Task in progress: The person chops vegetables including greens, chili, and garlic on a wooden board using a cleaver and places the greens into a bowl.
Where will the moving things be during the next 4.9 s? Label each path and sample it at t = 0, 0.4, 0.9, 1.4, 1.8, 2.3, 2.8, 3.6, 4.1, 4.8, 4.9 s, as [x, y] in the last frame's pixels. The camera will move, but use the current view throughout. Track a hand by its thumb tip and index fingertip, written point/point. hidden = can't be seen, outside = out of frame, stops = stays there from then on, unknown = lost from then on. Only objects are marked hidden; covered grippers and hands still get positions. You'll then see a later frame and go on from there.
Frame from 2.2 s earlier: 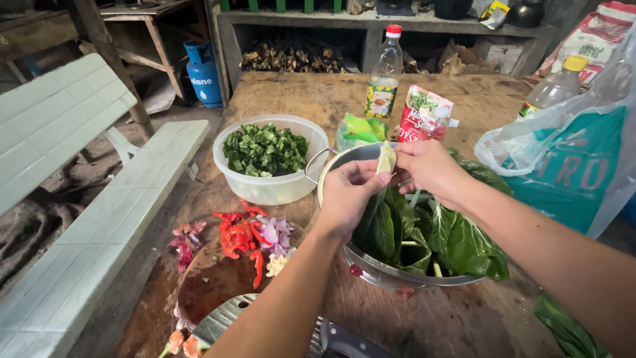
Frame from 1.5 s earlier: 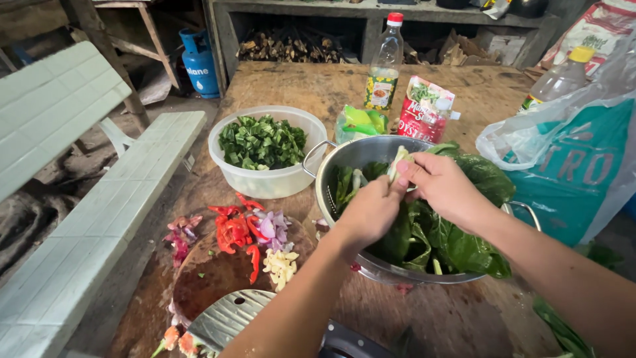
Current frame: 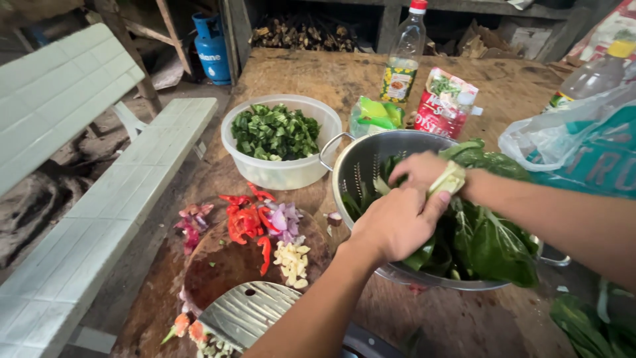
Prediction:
bunch of bok choy leaves: [425, 234] [416, 218] [409, 214] [412, 221] [416, 216] [411, 211] stops
left hand: [445, 193]/[424, 210] [418, 171]/[410, 187] [410, 161]/[417, 185] [419, 171]/[415, 191] [424, 167]/[402, 160] [414, 161]/[403, 172] [401, 159]/[389, 171] [397, 159]/[386, 170] [403, 160]/[399, 171] [405, 160]/[393, 159] [403, 158]/[395, 159]
right hand: [405, 189]/[398, 183] [421, 134]/[415, 141] [417, 154]/[399, 160] [414, 156]/[406, 171] [413, 146]/[402, 159] [441, 131]/[415, 152] [433, 236]/[426, 199] [436, 189]/[422, 183] [412, 153]/[400, 162] [403, 162]/[397, 170] [405, 159]/[400, 166]

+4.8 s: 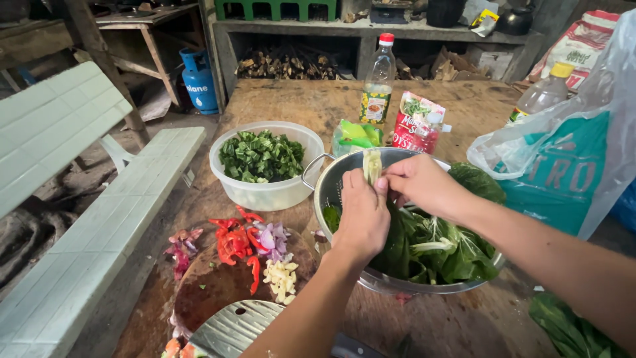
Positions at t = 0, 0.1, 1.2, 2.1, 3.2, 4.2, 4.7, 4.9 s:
bunch of bok choy leaves: [390, 224] [389, 223] [360, 210] [361, 208] [387, 195] [171, 295] [163, 305] [152, 296]
ridged steel cleaver with black handle: [248, 329] [248, 329] [248, 329] [248, 329] [248, 329] [248, 329] [287, 341] [267, 308]
left hand: [381, 178]/[372, 178] [379, 176]/[373, 178] [344, 165]/[330, 167] [348, 165]/[337, 175] [402, 149]/[390, 135] [221, 260]/[218, 253] [207, 299]/[196, 286] [206, 307]/[195, 284]
right hand: [382, 180]/[377, 188] [383, 177]/[379, 184] [452, 278]/[435, 267] [427, 156]/[412, 164] [388, 104]/[377, 117] [292, 256]/[295, 260] outside/[347, 335] [324, 336]/[334, 307]

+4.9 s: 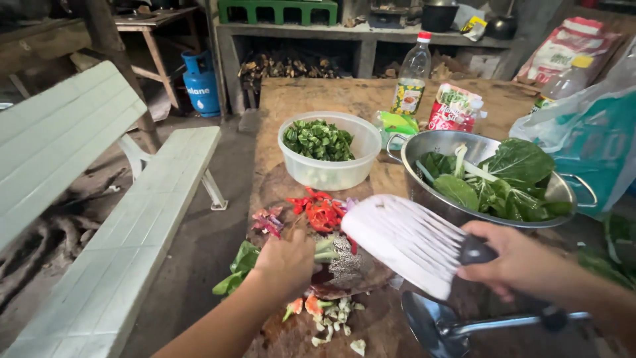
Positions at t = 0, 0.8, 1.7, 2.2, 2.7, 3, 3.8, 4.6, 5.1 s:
bunch of bok choy leaves: [266, 265] [263, 278] [261, 279] [259, 276] [261, 277] stops
ridged steel cleaver with black handle: [422, 247] [363, 260] [363, 264] [362, 262] [365, 251] [363, 251] [372, 263] [371, 253] [360, 263]
left hand: [319, 271]/[301, 253] [334, 269]/[321, 255] [329, 271]/[314, 249] [327, 268]/[315, 254] [333, 269]/[319, 256] [330, 276]/[322, 259] [308, 279]/[316, 253] [325, 269]/[321, 248] [326, 270]/[319, 246]
right hand: [455, 274]/[454, 253] [376, 295]/[386, 261] [372, 289]/[380, 255] [375, 290]/[384, 265] [378, 282]/[387, 248] [378, 278]/[388, 245] [385, 290]/[393, 257] [388, 274]/[396, 260] [370, 302]/[378, 273]

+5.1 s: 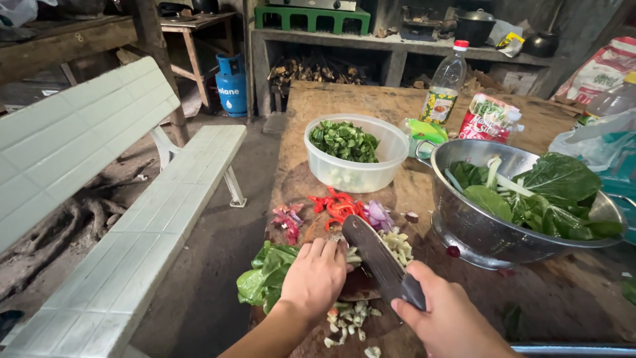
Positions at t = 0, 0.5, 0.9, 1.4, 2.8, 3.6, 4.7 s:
bunch of bok choy leaves: [280, 272] [278, 273] [278, 274] [277, 277] [277, 271] [281, 264] [275, 257]
ridged steel cleaver with black handle: [383, 263] [384, 246] [376, 245] [367, 240] [411, 250] [413, 263] [431, 275]
left hand: [345, 270]/[339, 244] [332, 272]/[332, 263] [341, 269]/[335, 263] [336, 272]/[335, 265] [336, 272]/[329, 257] [328, 275]/[330, 253] [338, 240]/[327, 231]
right hand: [389, 305]/[399, 277] [395, 274]/[409, 261] [383, 268]/[398, 260] [370, 264]/[381, 259] [421, 268]/[432, 263] [441, 291]/[439, 266] [480, 305]/[489, 295]

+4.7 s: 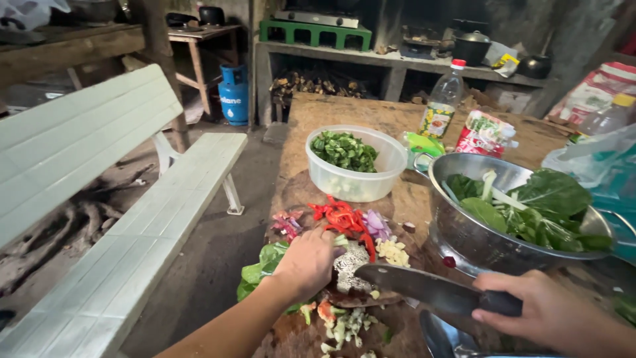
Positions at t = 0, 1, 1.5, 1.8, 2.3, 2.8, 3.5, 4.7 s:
bunch of bok choy leaves: [276, 266] [292, 276] [290, 275] [286, 277] [283, 284] [284, 277] [289, 282] [283, 280]
ridged steel cleaver with black handle: [429, 289] [392, 257] [389, 263] [391, 263] [384, 266] [363, 248] [384, 262] [362, 261]
left hand: [339, 251]/[328, 243] [343, 282]/[341, 276] [341, 284]/[339, 245] [348, 279]/[340, 272] [348, 279]/[342, 272] [349, 273]/[342, 267] [349, 279]/[346, 269] [342, 275]/[336, 268]
right hand: [478, 320]/[486, 310] [400, 279]/[419, 285] [397, 284]/[414, 288] [398, 287]/[415, 287] [399, 295]/[412, 291] [368, 269]/[386, 272] [391, 282]/[404, 281] [373, 289]/[389, 283]

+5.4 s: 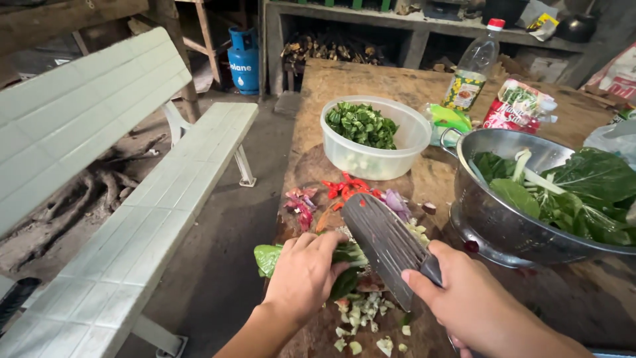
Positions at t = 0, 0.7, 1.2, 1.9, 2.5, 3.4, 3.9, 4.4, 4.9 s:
bunch of bok choy leaves: [298, 265] [301, 263] [298, 268] [317, 266] [317, 271] [324, 275] [325, 279] [329, 282] [331, 283]
ridged steel cleaver with black handle: [393, 247] [371, 239] [391, 249] [439, 218] [455, 234] [453, 238] [453, 226] [462, 247] [459, 251]
left hand: [343, 265]/[344, 242] [345, 260]/[344, 250] [344, 258]/[343, 238] [359, 261]/[356, 237] [388, 264]/[362, 220] [392, 257]/[375, 222] [388, 259]/[379, 223] [393, 256]/[377, 229] [363, 228]/[348, 220]
right hand: [406, 277]/[414, 267] [380, 264]/[396, 269] [407, 278]/[418, 274] [445, 239]/[463, 249] [473, 258]/[493, 242] [475, 262]/[486, 240] [471, 246]/[487, 217] [495, 268]/[512, 235] [487, 276]/[500, 265]

